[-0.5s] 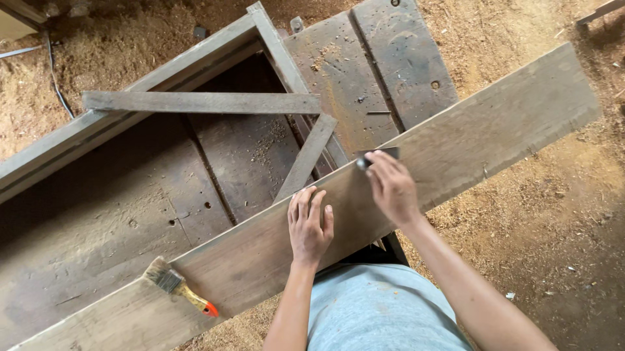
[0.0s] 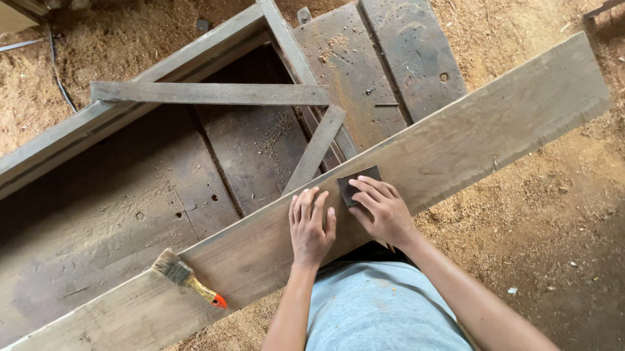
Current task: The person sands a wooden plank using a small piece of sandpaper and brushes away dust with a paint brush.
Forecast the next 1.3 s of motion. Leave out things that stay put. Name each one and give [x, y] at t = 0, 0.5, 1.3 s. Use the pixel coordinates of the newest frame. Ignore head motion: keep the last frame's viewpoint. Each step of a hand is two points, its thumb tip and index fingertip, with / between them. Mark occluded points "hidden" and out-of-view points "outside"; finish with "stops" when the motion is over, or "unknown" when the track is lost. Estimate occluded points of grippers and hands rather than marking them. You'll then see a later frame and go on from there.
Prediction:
paint brush with orange-tipped handle: [188, 278] [188, 278] [199, 254]
left hand: [330, 209]/[324, 192] [302, 233]/[292, 216] [217, 278]/[205, 265]
right hand: [355, 210]/[357, 198] [319, 229]/[317, 214] [219, 259]/[233, 248]

